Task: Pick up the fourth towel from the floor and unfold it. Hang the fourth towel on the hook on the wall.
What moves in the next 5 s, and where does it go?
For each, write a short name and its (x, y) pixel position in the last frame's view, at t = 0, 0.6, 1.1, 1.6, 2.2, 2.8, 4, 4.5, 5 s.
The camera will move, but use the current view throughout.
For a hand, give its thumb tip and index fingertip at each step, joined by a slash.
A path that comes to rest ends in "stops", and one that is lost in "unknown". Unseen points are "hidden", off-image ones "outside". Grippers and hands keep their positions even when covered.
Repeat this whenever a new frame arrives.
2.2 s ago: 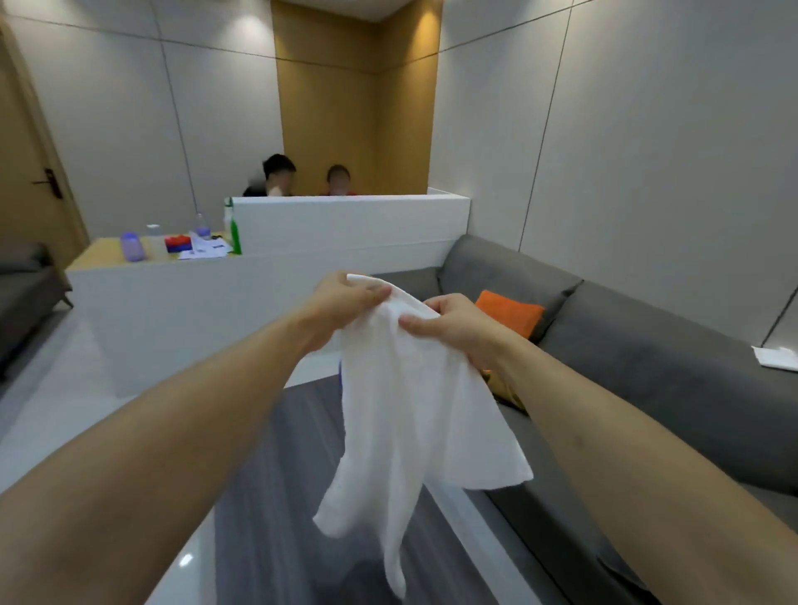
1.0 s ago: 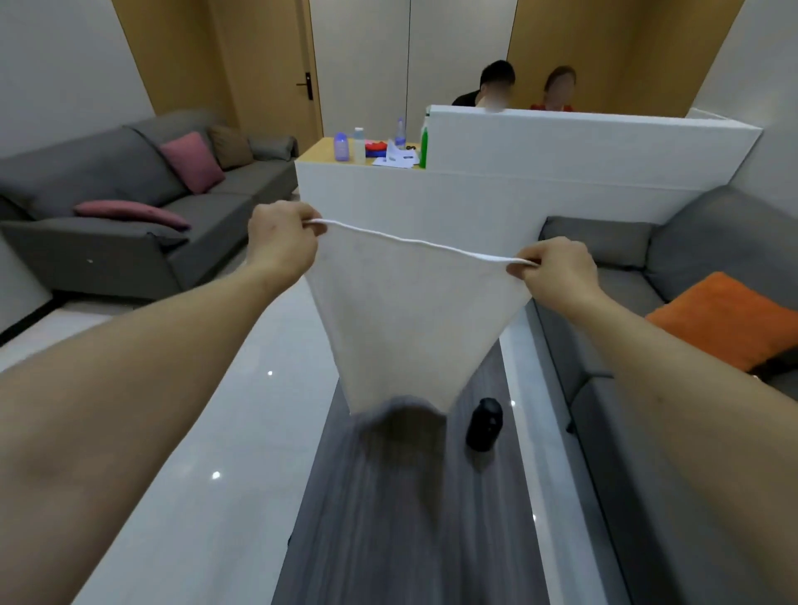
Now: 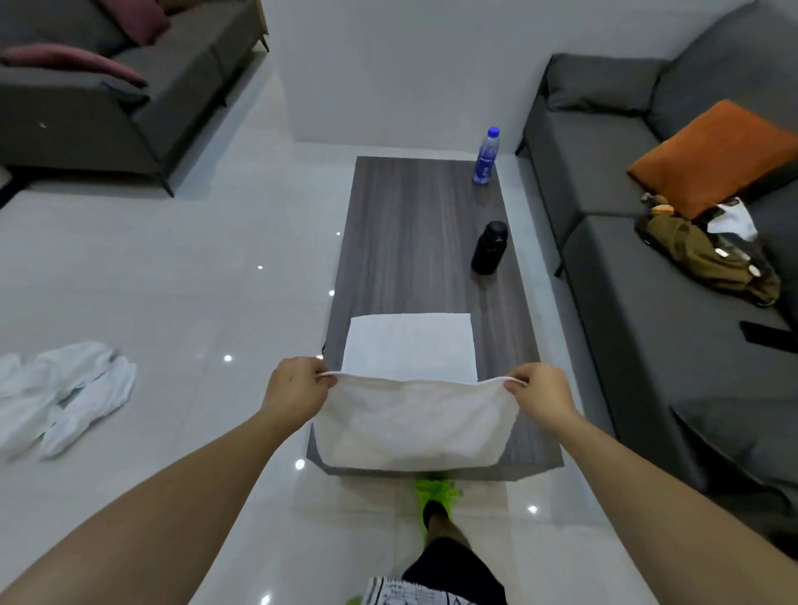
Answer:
white towel: (414, 397) (418, 342) (412, 354) (407, 372) (337, 324) outside hidden hidden hidden
left hand: (327, 376)/(327, 385) (357, 309)/(351, 305) (379, 425)/(379, 418) (369, 452)/(376, 448) (238, 227)/(256, 223) outside unknown
right hand: (506, 382)/(503, 383) (476, 295)/(478, 294) (435, 414)/(433, 412) (434, 452)/(426, 448) (335, 212)/(343, 220) outside unknown

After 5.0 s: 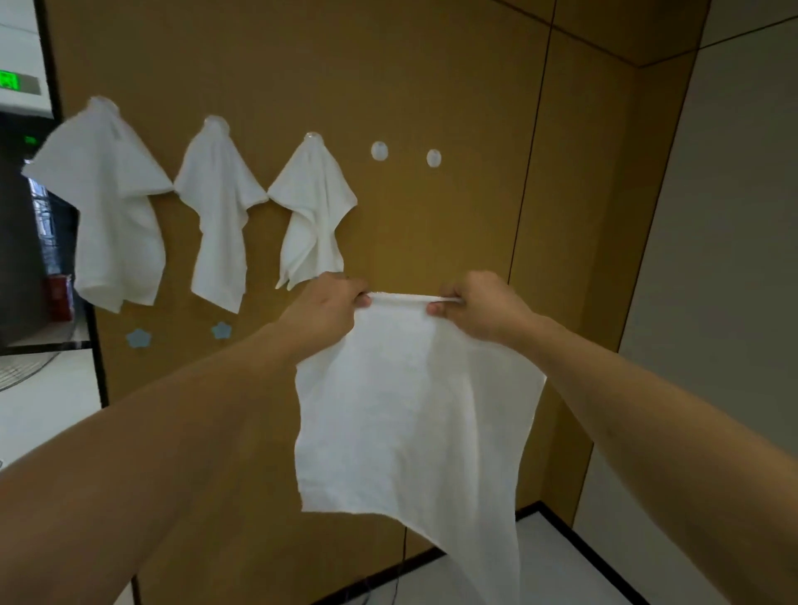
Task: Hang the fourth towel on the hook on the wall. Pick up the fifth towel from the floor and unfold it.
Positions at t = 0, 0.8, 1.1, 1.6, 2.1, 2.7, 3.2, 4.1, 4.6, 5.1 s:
white towel: (418, 418) (411, 258) (399, 224) (378, 213) (394, 233) (393, 224) (379, 204) hidden hidden hidden
left hand: (363, 292)/(357, 305) (381, 186)/(389, 187) (369, 160)/(384, 159) (354, 152)/(365, 143) (380, 174)/(377, 182) (374, 213)/(374, 221) (406, 238)/(412, 228) unknown
right hand: (426, 302)/(440, 314) (422, 194)/(429, 206) (416, 169)/(408, 168) (397, 151)/(387, 150) (391, 165)/(384, 181) (402, 218)/(395, 214) (441, 258)/(447, 240) unknown

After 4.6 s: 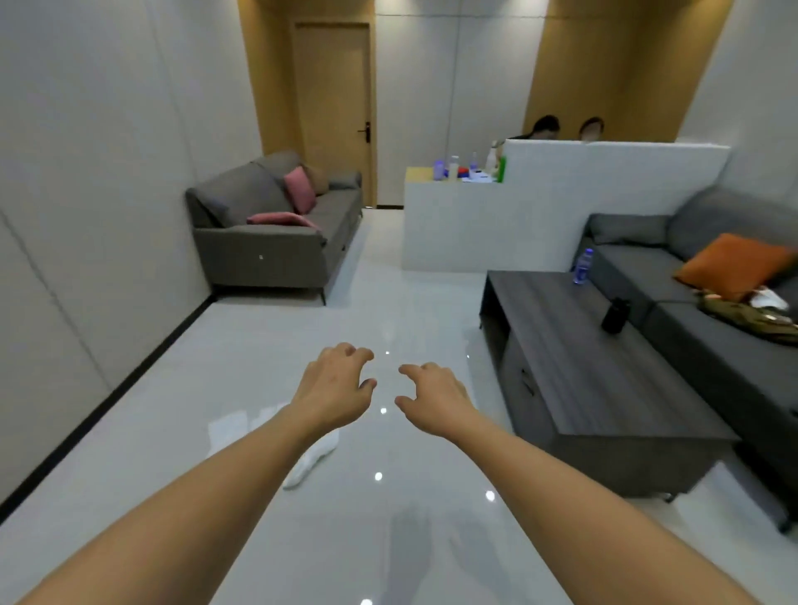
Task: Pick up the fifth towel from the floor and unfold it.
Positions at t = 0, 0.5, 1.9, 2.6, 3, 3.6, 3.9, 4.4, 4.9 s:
white towel: (312, 457) (312, 457) (312, 457) (318, 449) (314, 436) (303, 308) (315, 257) (427, 245) (589, 271)
left hand: (374, 375)/(370, 349) (487, 317)/(490, 303) (272, 404)/(267, 407) (311, 447)/(307, 448) (304, 436)/(303, 430) (296, 282)/(297, 281) (315, 235)/(317, 236) (438, 168)/(431, 186) (609, 209)/(617, 204)
right hand: (397, 394)/(402, 365) (507, 337)/(519, 328) (305, 391)/(310, 393) (320, 429)/(326, 422) (323, 428)/(322, 430) (297, 279)/(296, 279) (318, 222)/(323, 227) (461, 191)/(459, 201) (673, 230)/(666, 233)

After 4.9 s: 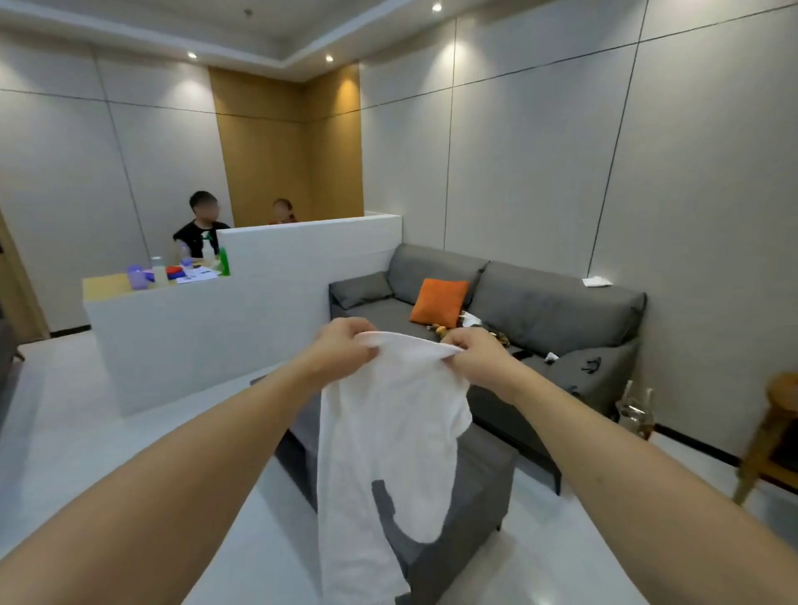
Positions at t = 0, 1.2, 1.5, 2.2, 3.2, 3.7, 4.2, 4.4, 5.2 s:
white towel: (387, 443) (532, 310) (537, 309) (457, 318) (376, 282) (427, 375) (460, 438) (444, 438) (412, 466)
left hand: (374, 351)/(381, 344) (515, 250)/(528, 251) (522, 242)/(523, 246) (401, 248)/(404, 252) (329, 269)/(331, 270) (400, 418)/(402, 419) (416, 456)/(422, 463) (397, 457)/(401, 463) (348, 480)/(350, 487)
right hand: (447, 358)/(443, 365) (531, 251)/(525, 260) (523, 243)/(527, 255) (466, 267)/(472, 270) (411, 260)/(404, 261) (466, 368)/(460, 371) (476, 403)/(475, 408) (457, 405)/(456, 409) (403, 430)/(403, 431)

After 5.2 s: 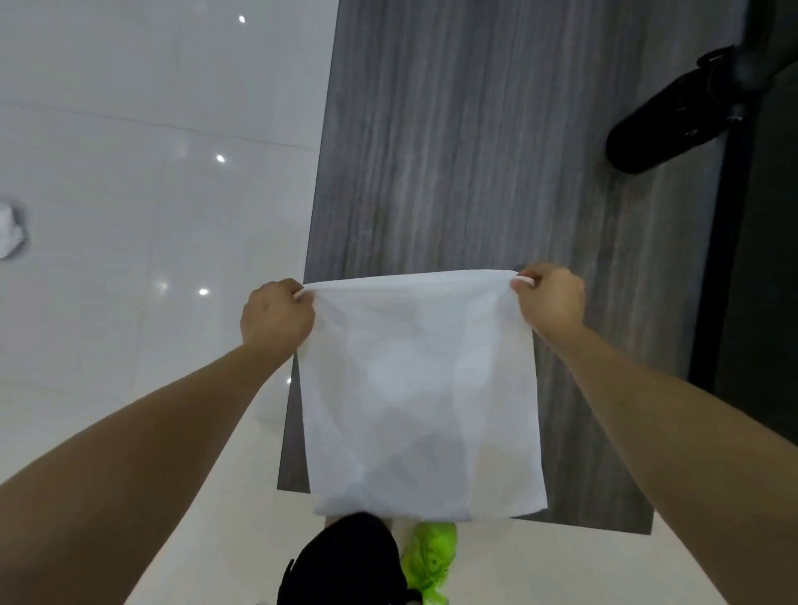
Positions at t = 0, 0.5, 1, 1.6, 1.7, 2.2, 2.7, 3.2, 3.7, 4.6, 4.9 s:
white towel: (421, 393) (421, 392) (421, 395) (507, 161) (574, 82) (488, 344) (458, 388) (457, 386) (453, 385) hidden hidden
left hand: (296, 293)/(303, 299) (315, 301)/(311, 290) (328, 305)/(323, 304) (279, 19)/outside outside (338, 411)/(340, 414) (359, 502)/(349, 484) (426, 323)/(423, 297) (423, 275)/(422, 266) unknown
right hand: (519, 279)/(519, 277) (497, 304)/(489, 276) (503, 307)/(511, 294) (768, 101)/outside outside (611, 443)/(604, 443) (532, 528)/(545, 500) (487, 302)/(493, 271) (466, 285)/(467, 277) unknown

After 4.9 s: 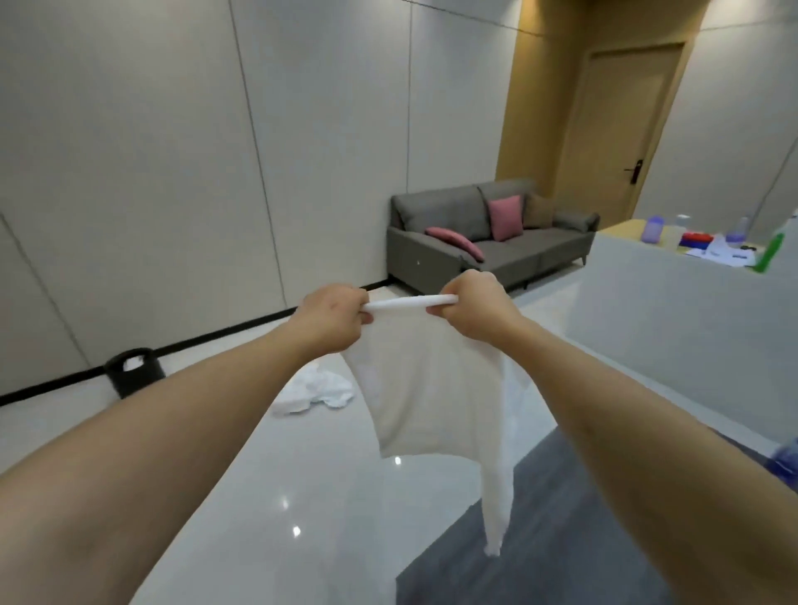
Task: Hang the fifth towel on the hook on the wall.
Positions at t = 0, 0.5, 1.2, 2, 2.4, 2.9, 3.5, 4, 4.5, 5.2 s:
white towel: (436, 387) outside outside outside outside outside hidden hidden hidden hidden
left hand: (366, 310)/(357, 316) outside outside outside outside unknown
right hand: (430, 309)/(441, 319) outside outside outside outside outside unknown

